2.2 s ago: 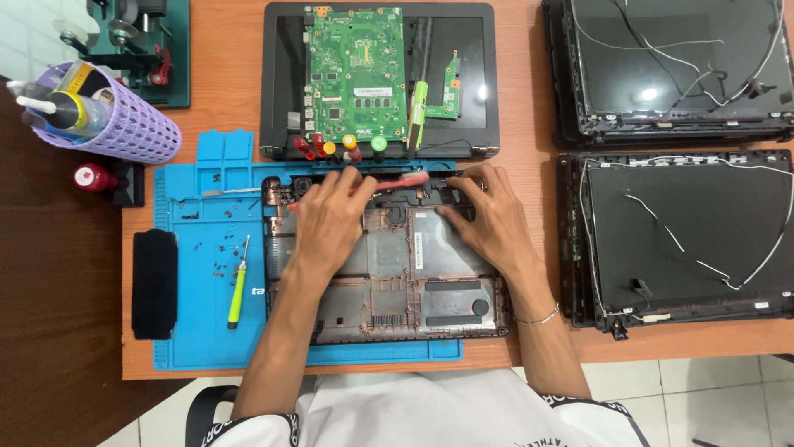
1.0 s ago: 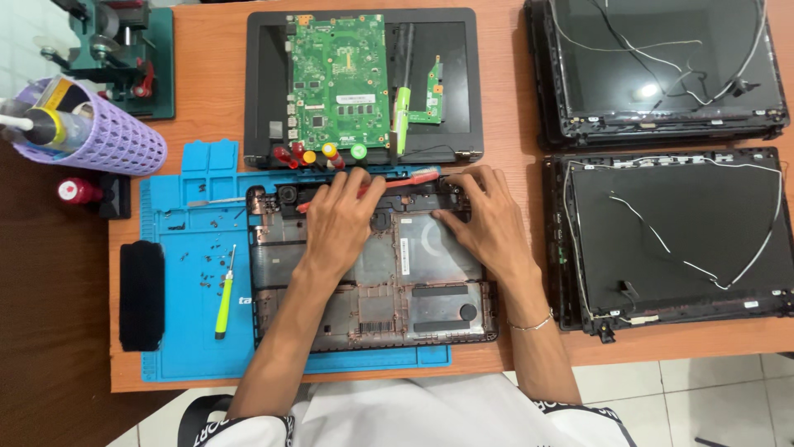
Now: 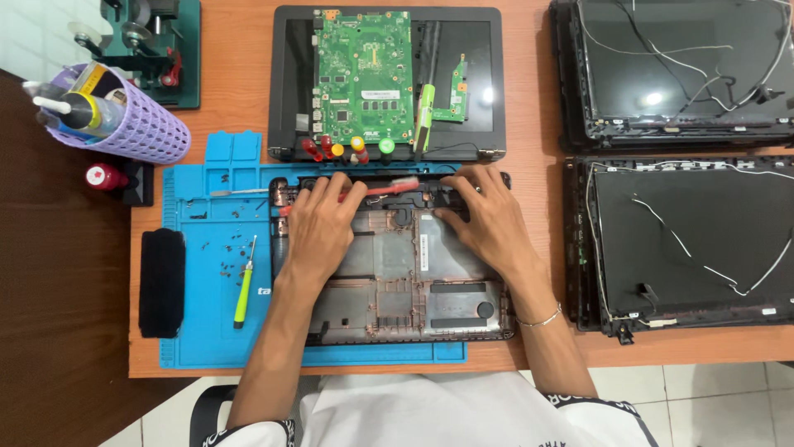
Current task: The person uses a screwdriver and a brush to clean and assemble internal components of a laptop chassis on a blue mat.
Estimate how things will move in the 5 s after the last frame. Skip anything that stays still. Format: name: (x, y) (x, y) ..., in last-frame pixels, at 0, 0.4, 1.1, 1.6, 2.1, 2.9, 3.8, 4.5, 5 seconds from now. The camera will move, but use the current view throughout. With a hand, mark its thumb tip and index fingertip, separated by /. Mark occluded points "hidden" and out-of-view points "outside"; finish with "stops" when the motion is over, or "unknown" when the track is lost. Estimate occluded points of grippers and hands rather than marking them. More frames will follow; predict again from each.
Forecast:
pink toothbrush: (351, 196) (341, 196) (340, 191) (341, 192) (330, 197) (319, 208) (310, 210) (316, 218) (316, 222)
left hand: (339, 208)/(357, 190) (332, 210)/(349, 189) (330, 203)/(346, 184) (331, 206)/(346, 184) (326, 208)/(341, 191) (317, 219)/(334, 202) (304, 225)/(321, 204) (313, 231)/(330, 211) (311, 235)/(329, 215)
right hand: (439, 215)/(445, 181) (424, 215)/(425, 172) (420, 214)/(425, 172) (420, 214)/(424, 172) (421, 214)/(424, 184) stops

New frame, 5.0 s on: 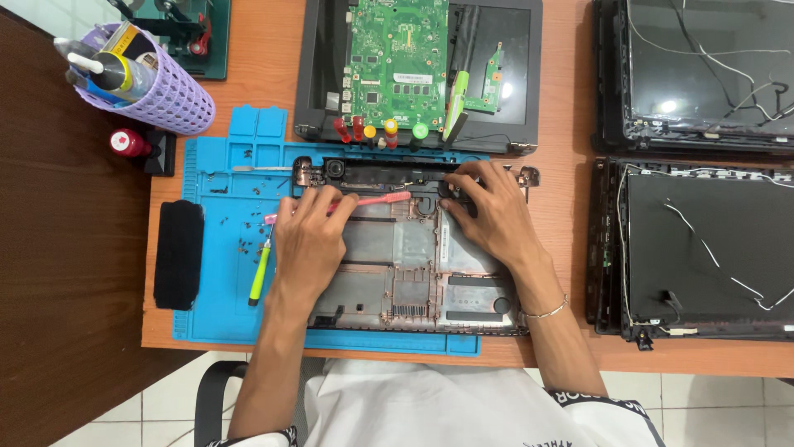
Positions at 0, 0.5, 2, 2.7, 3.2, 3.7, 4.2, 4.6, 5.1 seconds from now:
pink toothbrush: (339, 205) (334, 205) (354, 201) (359, 197) (363, 202) (366, 203) (356, 204) (359, 209) (350, 212)
left hand: (333, 217)/(353, 199) (327, 220)/(349, 199) (349, 210)/(366, 196) (352, 208)/(374, 192) (361, 211)/(377, 195) (362, 213)/(380, 197) (352, 215)/(373, 198) (354, 215)/(373, 206) (344, 221)/(364, 208)

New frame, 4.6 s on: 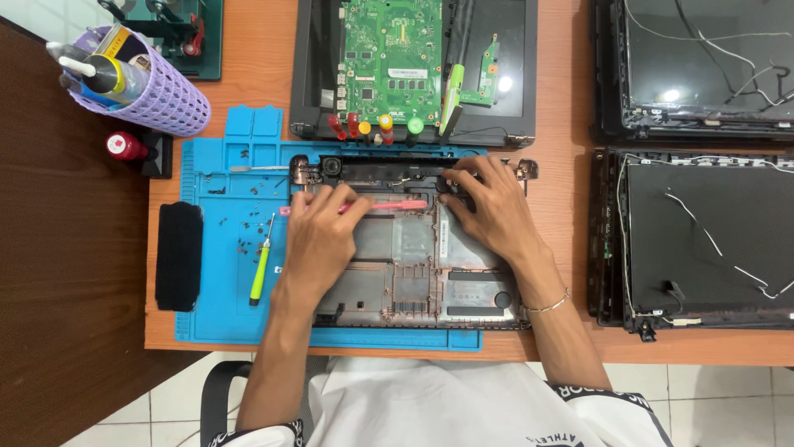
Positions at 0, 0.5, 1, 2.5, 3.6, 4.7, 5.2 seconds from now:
pink toothbrush: (354, 207) (344, 212) (342, 207) (341, 207) (339, 208) (341, 205) (331, 208)
left hand: (348, 214)/(368, 204) (338, 220)/(358, 207) (336, 219)/(359, 206) (336, 217)/(356, 202) (332, 219)/(353, 204) (337, 214)/(355, 200) (327, 218)/(346, 201)

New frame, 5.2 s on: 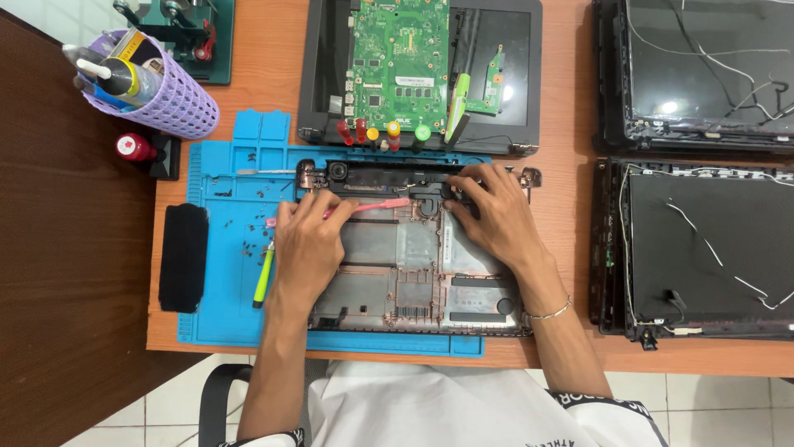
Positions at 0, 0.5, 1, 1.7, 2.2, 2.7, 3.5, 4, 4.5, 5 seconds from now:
pink toothbrush: (339, 211) (343, 212) (340, 210) (330, 209) (321, 206) (329, 211) (353, 191) (362, 189) (364, 183) (370, 184)
left hand: (334, 220)/(354, 204) (338, 222)/(358, 205) (338, 218)/(355, 206) (330, 219)/(343, 203) (318, 219)/(337, 196) (323, 224)/(346, 204) (349, 199)/(366, 184) (358, 198)/(376, 183) (358, 193)/(375, 176) (362, 195)/(381, 176)

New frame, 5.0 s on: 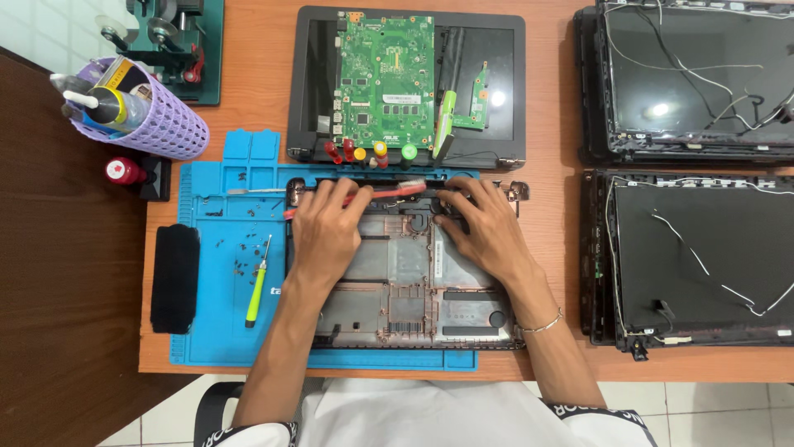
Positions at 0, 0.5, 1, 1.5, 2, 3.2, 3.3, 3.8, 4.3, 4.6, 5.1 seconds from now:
pink toothbrush: (356, 199) (365, 197) (357, 197) (343, 204) (334, 202) (312, 194) (309, 198) (316, 200) (314, 201) (320, 190) (322, 194)
left hand: (349, 210)/(366, 191) (356, 211)/(375, 190) (346, 210)/(365, 190) (335, 210)/(351, 195) (327, 212)/(342, 195) (305, 206)/(321, 186) (302, 208)/(319, 191) (306, 211)/(325, 196) (307, 213)/(324, 195) (312, 203)/(331, 184) (313, 205)/(332, 187)
right hand: (438, 221)/(441, 195) (439, 221)/(440, 195) (441, 220)/(442, 194) (431, 222)/(428, 183) (416, 214)/(416, 176) (409, 213)/(406, 176) stops

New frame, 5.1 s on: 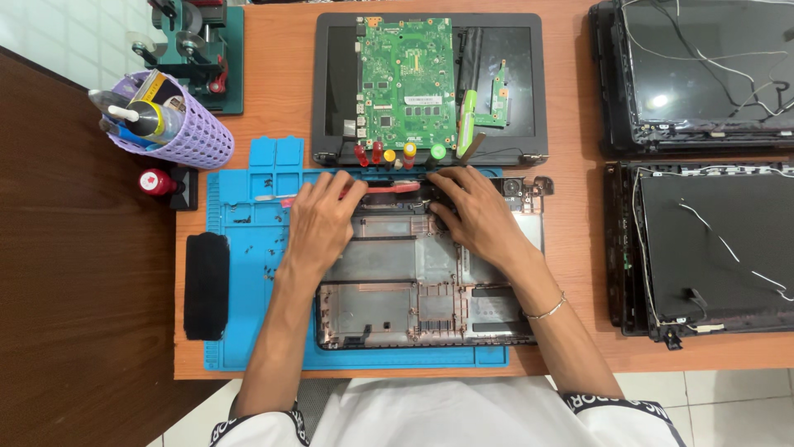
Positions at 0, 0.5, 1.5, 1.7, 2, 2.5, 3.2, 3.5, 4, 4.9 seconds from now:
pink toothbrush: (351, 192) (358, 194) (349, 202) (346, 197) (372, 206) (393, 210) (398, 215) (402, 224) (394, 235) (368, 232)
left hand: (343, 203)/(362, 186) (348, 208)/(367, 187) (342, 213)/(359, 198) (339, 206)/(354, 189) (365, 215)/(381, 201) (386, 222)/(403, 204) (390, 227)/(408, 211) (396, 236)/(412, 222) (384, 246)/(404, 231) (358, 241)/(378, 226)
right hand: (435, 208)/(433, 173) (437, 210)/(441, 170) (453, 208)/(451, 176) (459, 201)/(450, 175) (476, 200)/(465, 172) (481, 214)/(476, 177) (487, 215)/(483, 179) (482, 217)/(480, 182) (481, 220)/(477, 183) (457, 217)/(450, 183)

